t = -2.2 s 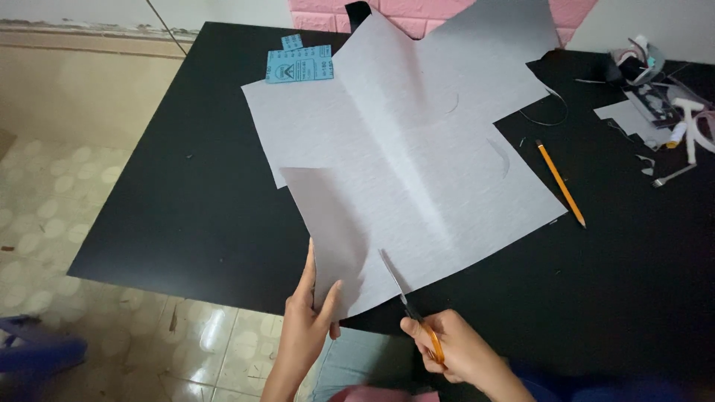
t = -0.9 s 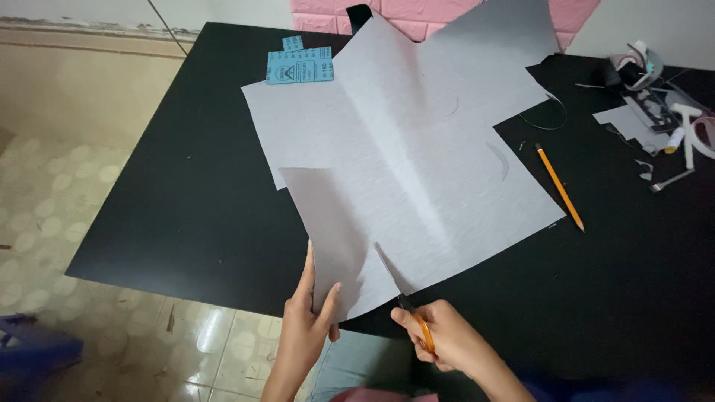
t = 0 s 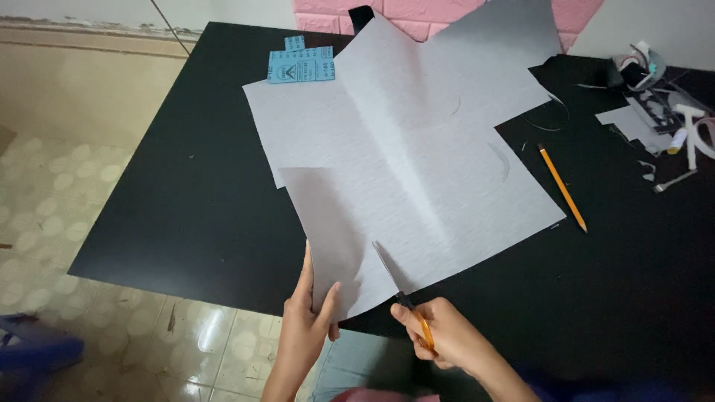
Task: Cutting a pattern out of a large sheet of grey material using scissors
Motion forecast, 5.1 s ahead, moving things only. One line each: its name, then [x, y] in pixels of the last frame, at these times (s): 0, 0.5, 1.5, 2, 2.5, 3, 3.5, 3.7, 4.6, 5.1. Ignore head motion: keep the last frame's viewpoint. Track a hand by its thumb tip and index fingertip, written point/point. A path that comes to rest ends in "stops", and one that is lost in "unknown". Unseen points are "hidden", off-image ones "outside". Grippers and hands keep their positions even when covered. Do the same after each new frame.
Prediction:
orange-handled scissors: [406, 303] [401, 292] [402, 299] [395, 279] [389, 276] [388, 278] [381, 264] [380, 263] [377, 259] [374, 253]
right hand: [388, 305]/[419, 337] [383, 292]/[409, 327] [378, 294]/[407, 324] [378, 282]/[395, 313] [373, 279]/[392, 308] [373, 282]/[394, 309] [364, 265]/[385, 287] [363, 265]/[381, 286] [362, 262]/[384, 283] [358, 254]/[377, 277]

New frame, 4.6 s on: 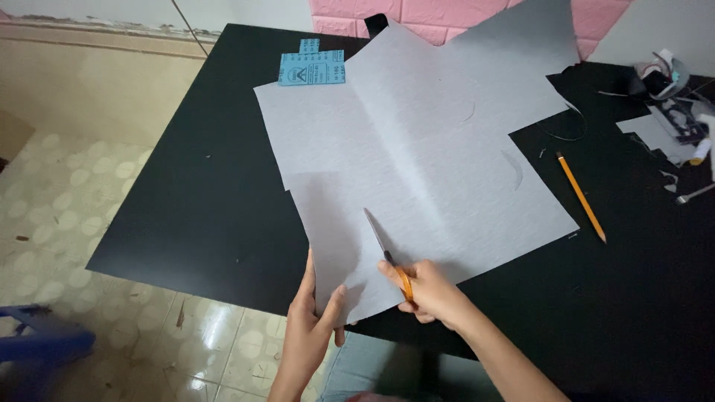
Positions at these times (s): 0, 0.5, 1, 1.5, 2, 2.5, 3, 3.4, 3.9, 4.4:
orange-handled scissors: [392, 264] [389, 258] [388, 258] [383, 242] [382, 241] [379, 230] [374, 222] [374, 221] [370, 216] [366, 209]
right hand: [377, 266]/[399, 288] [373, 258]/[392, 282] [373, 258]/[397, 281] [370, 242]/[384, 270] [368, 240]/[388, 266] [363, 230]/[391, 256] [358, 219]/[387, 244] [358, 219]/[383, 246] [354, 214]/[380, 241] [349, 206]/[377, 232]

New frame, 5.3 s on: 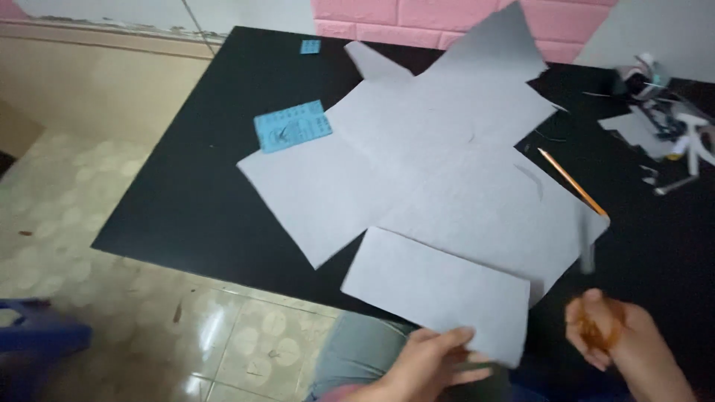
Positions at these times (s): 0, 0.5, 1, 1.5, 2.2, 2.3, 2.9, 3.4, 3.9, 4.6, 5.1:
orange-handled scissors: [590, 296] [621, 373] [532, 276] [559, 264] [408, 303] [406, 301] [402, 290] stops
large grey sheet: [419, 173] [432, 184] [431, 177] [423, 165] [422, 163] [421, 164] [420, 157] stops
large blue sandpaper piece: [293, 126] [299, 149] [290, 145] [287, 165] stops
orange pencil: [573, 183] [583, 173] [583, 173] [595, 137] [595, 129] stops
left hand: [469, 325]/[469, 337] [474, 289]/[491, 287] [416, 204]/[437, 182] [427, 189]/[435, 161] [402, 250]/[400, 231] [402, 248]/[399, 231] [401, 242]/[395, 233] stops
right hand: [584, 283]/[562, 321] [593, 373]/[571, 396] [518, 298]/[516, 263] [543, 282]/[554, 275] [402, 298]/[387, 336] [398, 296]/[383, 336] [394, 286]/[378, 320] stops

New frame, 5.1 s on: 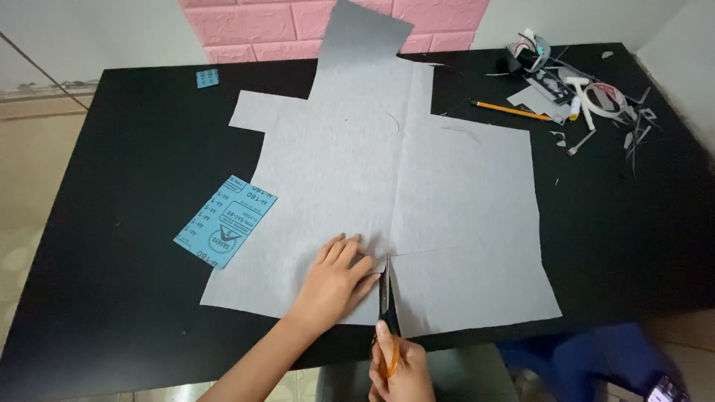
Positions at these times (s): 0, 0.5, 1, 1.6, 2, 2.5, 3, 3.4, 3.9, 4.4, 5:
orange-handled scissors: [389, 320] [385, 317] [520, 310] [475, 238] [499, 189] [489, 192] [485, 247] [451, 266] [451, 267] stops
rectangular grey piece: hidden hidden [469, 301] [485, 291] [389, 222] [391, 224] [370, 184] [367, 212] stops
left hand: [377, 273]/[368, 267] [377, 273]/[369, 268] [386, 287]/[373, 277] [436, 255]/[424, 249] [416, 168]/[424, 176] [433, 226]/[459, 236] [411, 177]/[392, 169] [415, 194]/[406, 190] [417, 200]/[406, 192] [417, 200]/[412, 192] [416, 202]/[416, 196]
right hand: [380, 318]/[374, 363] [378, 317]/[372, 360] [498, 318]/[482, 338] [454, 252]/[461, 241] [461, 208]/[451, 194] [461, 214]/[457, 208] [497, 262]/[476, 273] [450, 284]/[450, 298] [450, 287]/[454, 300] [453, 285]/[452, 300] [449, 291]/[448, 301]

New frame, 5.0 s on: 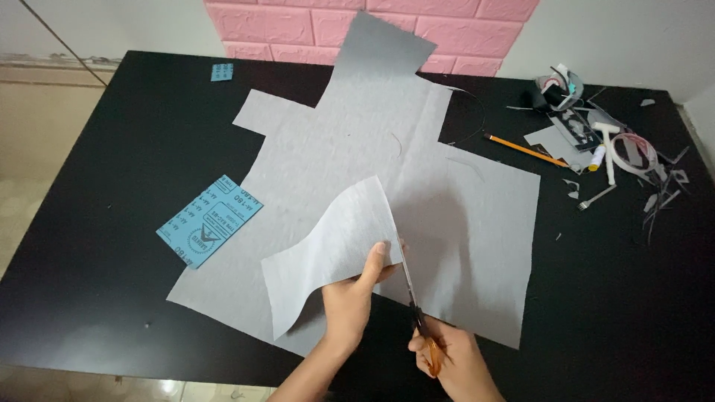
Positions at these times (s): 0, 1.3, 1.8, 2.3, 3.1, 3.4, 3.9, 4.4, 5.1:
orange-handled scissors: [418, 315] [421, 311] [424, 305] [423, 304] [429, 305] [429, 304] [435, 301] stops
rectangular grey piece: [333, 246] [340, 254] [347, 261] [346, 261] [352, 269] [352, 269] [354, 278] [355, 279] [357, 289]
left hand: [382, 246]/[387, 236] [392, 259]/[383, 243] [399, 268]/[389, 249] [399, 268]/[387, 249] [407, 276]/[396, 255] [409, 277]/[396, 256] [415, 284]/[395, 258] [415, 286]/[403, 266] [419, 295]/[394, 264]
right hand: [413, 336]/[410, 346] [417, 332]/[411, 340] [419, 324]/[415, 336] [418, 325]/[414, 335] [424, 320]/[415, 329] [420, 318]/[422, 332] [427, 314]/[415, 319] [429, 314]/[421, 327] [431, 317]/[430, 333]

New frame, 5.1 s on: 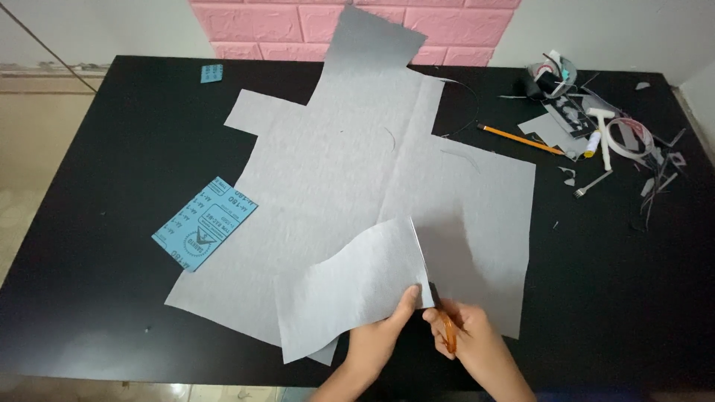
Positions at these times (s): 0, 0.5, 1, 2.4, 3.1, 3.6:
orange-handled scissors: [436, 297] [436, 297] [438, 293] [558, 261] [551, 270] [551, 270]
rectangular grey piece: [354, 286] [354, 286] [356, 285] [292, 247] [381, 279] [478, 286]
large blue sandpaper piece: [204, 223] [204, 223] [204, 223] [204, 223] [204, 223] [202, 206]
left hand: [416, 289]/[391, 260] [416, 290]/[393, 265] [421, 292]/[398, 266] [312, 269]/[292, 246] [400, 329]/[402, 298] [256, 205]/[200, 182]
right hand: [431, 312]/[430, 327] [426, 310]/[432, 332] [431, 308]/[433, 325] [542, 280]/[552, 269] [418, 289]/[424, 260] [436, 244]/[441, 245]

